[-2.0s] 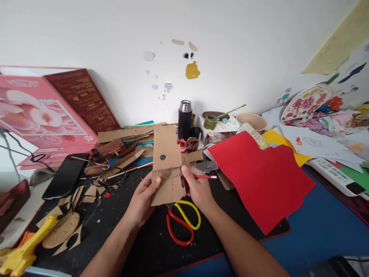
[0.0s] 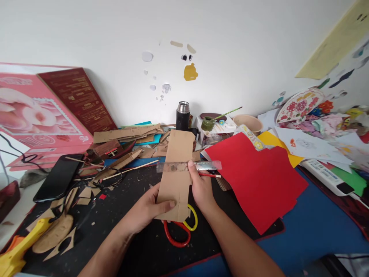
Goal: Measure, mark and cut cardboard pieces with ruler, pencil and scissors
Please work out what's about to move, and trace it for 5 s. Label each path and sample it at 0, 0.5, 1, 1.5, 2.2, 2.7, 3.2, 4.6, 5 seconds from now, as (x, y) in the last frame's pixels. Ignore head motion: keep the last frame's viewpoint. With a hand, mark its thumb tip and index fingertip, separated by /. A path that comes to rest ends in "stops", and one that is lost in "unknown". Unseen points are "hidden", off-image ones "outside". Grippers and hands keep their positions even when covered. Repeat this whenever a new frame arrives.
cardboard piece with round hole: (176, 176) (169, 186) (167, 194) (165, 196) stops
clear plastic ruler: (189, 166) (181, 173) stops
red pencil: (206, 175) (199, 178) (199, 179) (198, 179) stops
left hand: (178, 203)/(178, 188) (165, 181)/(164, 175) (163, 178)/(161, 186) (160, 176)/(161, 184) (156, 174)/(158, 178) (157, 174)/(159, 183) stops
right hand: (189, 160)/(183, 172) (180, 167)/(177, 182) (179, 166)/(177, 182) (178, 168)/(170, 179) (179, 166)/(182, 186) stops

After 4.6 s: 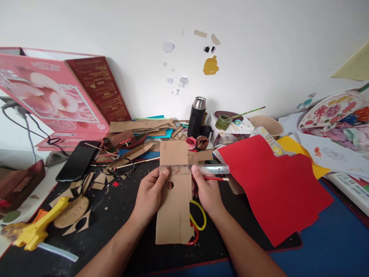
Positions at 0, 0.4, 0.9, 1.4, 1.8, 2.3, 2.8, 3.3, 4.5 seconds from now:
cardboard piece with round hole: (174, 191) (174, 191) (174, 190) (174, 191) (172, 191) (166, 186) (177, 195) (178, 198) (178, 200)
clear plastic ruler: (194, 170) (195, 170) (194, 170) (194, 170) (192, 168) (181, 161) (188, 175) (188, 178) (187, 179)
red pencil: (210, 178) (210, 178) (210, 179) (210, 178) (209, 178) (209, 184) (212, 186) (211, 186) (207, 187)
left hand: (172, 169)/(170, 181) (172, 168)/(171, 179) (172, 169)/(170, 179) (172, 169)/(169, 181) (168, 167)/(168, 177) (160, 163)/(158, 176) (178, 174)/(173, 188) (179, 176)/(174, 190) (181, 178)/(178, 189)
right hand: (193, 164)/(195, 184) (192, 164)/(195, 185) (193, 165)/(193, 185) (193, 165)/(193, 185) (195, 165)/(191, 184) (197, 169)/(189, 186) (201, 172)/(186, 178) (199, 170)/(187, 179) (194, 172)/(183, 180)

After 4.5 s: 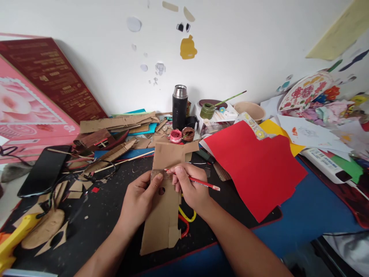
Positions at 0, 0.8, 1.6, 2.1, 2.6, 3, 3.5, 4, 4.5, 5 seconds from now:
cardboard piece with round hole: (164, 197) (165, 197) (165, 197) (165, 196) (165, 196) (164, 197) (162, 193) (143, 184) (157, 193) (160, 194)
clear plastic ruler: (172, 174) (172, 174) (172, 174) (172, 174) (172, 173) (172, 174) (176, 169) (151, 154) (177, 164) (179, 163)
red pencil: (193, 179) (192, 178) (192, 177) (193, 177) (193, 177) (193, 176) (195, 180) (194, 173) (194, 173) (198, 172)
left hand: (165, 174)/(164, 186) (165, 174)/(165, 186) (165, 174)/(165, 185) (165, 174)/(165, 184) (166, 174)/(165, 186) (166, 174)/(166, 185) (160, 170)/(158, 183) (133, 161)/(133, 169) (152, 168)/(152, 178) (152, 170)/(155, 164)
right hand: (178, 166)/(168, 176) (176, 165)/(168, 177) (177, 165)/(168, 176) (177, 164)/(168, 176) (179, 164)/(168, 174) (178, 162)/(169, 174) (180, 169)/(168, 183) (180, 159)/(171, 173) (178, 160)/(174, 176) (178, 158)/(178, 176)

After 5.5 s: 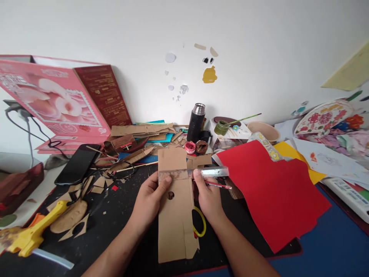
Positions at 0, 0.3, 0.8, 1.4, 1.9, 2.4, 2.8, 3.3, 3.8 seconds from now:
cardboard piece with round hole: (176, 202) (176, 203) (179, 208) (181, 211) (179, 211) (178, 212) (177, 212) stops

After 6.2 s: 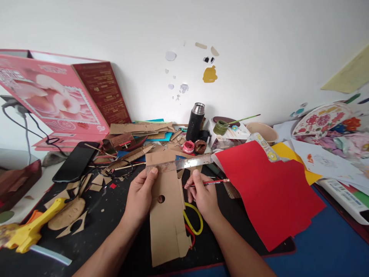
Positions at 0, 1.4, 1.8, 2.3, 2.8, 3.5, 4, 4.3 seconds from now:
cardboard piece with round hole: (166, 205) (175, 219) stops
clear plastic ruler: (179, 164) (185, 182) stops
red pencil: (208, 183) (208, 191) stops
left hand: (160, 168)/(163, 172) (179, 181)/(180, 186) stops

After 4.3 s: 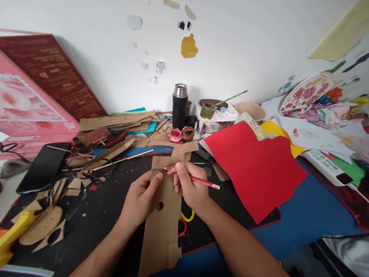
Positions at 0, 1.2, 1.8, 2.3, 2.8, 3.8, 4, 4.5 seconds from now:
cardboard piece with round hole: (163, 212) (163, 212) (150, 195) (147, 196) (157, 205) (160, 191) (160, 186) (160, 186)
clear plastic ruler: (172, 173) (172, 173) (153, 155) (155, 148) (174, 161) (190, 154) stops
red pencil: (192, 178) (192, 177) (200, 183) (194, 169) (196, 169) (205, 165) stops
left hand: (164, 173)/(169, 177) (164, 173)/(169, 178) (136, 160)/(140, 164) (131, 160)/(134, 165) (151, 167)/(154, 170) (146, 166)/(146, 160) (139, 162)/(142, 159) (140, 162)/(143, 160)
right hand: (178, 163)/(169, 178) (177, 163)/(170, 176) (187, 167)/(175, 184) (185, 154)/(174, 166) (180, 155)/(178, 172) (196, 148)/(191, 164) stops

